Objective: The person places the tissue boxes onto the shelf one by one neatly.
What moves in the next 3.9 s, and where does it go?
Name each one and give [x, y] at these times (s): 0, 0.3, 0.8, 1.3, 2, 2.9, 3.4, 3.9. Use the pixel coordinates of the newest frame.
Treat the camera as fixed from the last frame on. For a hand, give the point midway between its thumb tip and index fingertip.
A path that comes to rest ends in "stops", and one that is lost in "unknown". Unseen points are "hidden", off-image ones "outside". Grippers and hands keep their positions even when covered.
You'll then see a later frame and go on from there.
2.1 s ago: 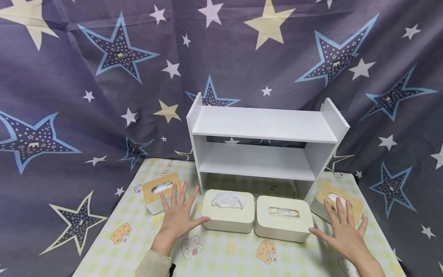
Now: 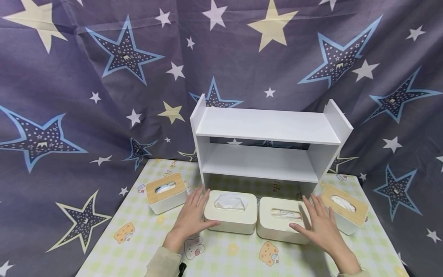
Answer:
left hand: [209, 204] [211, 205] [213, 205] [212, 204] [208, 205] [200, 205] [200, 209] [200, 204]
right hand: [290, 209] [285, 210] [277, 210] [265, 209] [250, 207] [240, 211] [242, 211] [244, 208]

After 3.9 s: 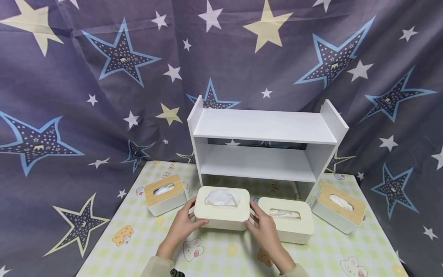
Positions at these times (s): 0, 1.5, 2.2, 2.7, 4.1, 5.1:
cream tissue box: [222, 207] [233, 180] [235, 163] [235, 157] [232, 157] [231, 157]
left hand: [198, 206] [205, 180] [207, 163] [207, 156] [205, 153] [207, 157]
right hand: [242, 209] [258, 185] [258, 165] [257, 157] [251, 152] [253, 160]

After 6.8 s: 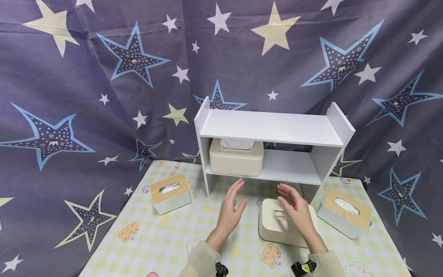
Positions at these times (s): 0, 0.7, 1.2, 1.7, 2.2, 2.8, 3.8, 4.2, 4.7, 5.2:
left hand: [239, 190] [253, 201] [258, 207] [260, 211] [261, 214] [260, 216] [260, 217] [261, 216] [261, 214] [261, 211]
right hand: [273, 190] [287, 201] [297, 207] [304, 211] [310, 217] [308, 223] [308, 227] [310, 228] [311, 226] [314, 223]

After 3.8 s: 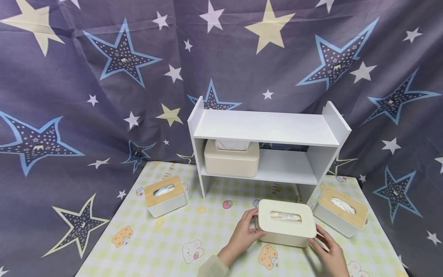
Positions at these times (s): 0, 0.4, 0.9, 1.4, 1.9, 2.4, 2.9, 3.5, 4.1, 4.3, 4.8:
cream tissue box: [285, 222] [286, 222] [287, 220] [289, 216] [291, 212] [293, 208] [294, 199] [295, 188] [295, 177] [295, 174] [294, 166]
left hand: [257, 219] [257, 217] [257, 215] [258, 212] [258, 209] [259, 205] [260, 201] [261, 191] [262, 180] [263, 177] [261, 171]
right hand: [305, 228] [306, 228] [308, 226] [311, 223] [314, 221] [318, 216] [321, 211] [320, 202] [317, 191] [316, 187] [314, 178]

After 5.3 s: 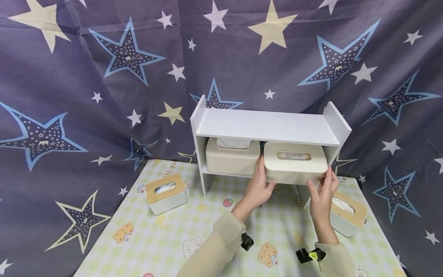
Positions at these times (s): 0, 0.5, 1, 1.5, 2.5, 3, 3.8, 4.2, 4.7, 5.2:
left hand: [262, 166] [265, 168] [265, 170] [266, 169] [266, 170] [265, 172] [269, 185] [275, 191] [281, 196] [292, 201]
right hand: [312, 172] [311, 172] [306, 174] [302, 176] [299, 177] [298, 180] [301, 186] [308, 192] [322, 200] [336, 207]

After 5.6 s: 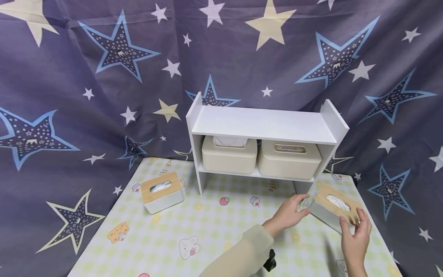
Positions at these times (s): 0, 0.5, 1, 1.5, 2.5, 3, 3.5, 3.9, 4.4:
white tissue box with wooden lid: [336, 208] [336, 207] [336, 207] [336, 208] [343, 214] [341, 213] [337, 208] [336, 201] [328, 193]
left hand: [303, 201] [308, 202] [313, 206] [313, 206] [315, 209] [311, 205] [306, 200] [303, 195] [295, 189]
right hand: [344, 211] [350, 221] [345, 221] [347, 221] [357, 231] [358, 230] [355, 226] [354, 219] [348, 210]

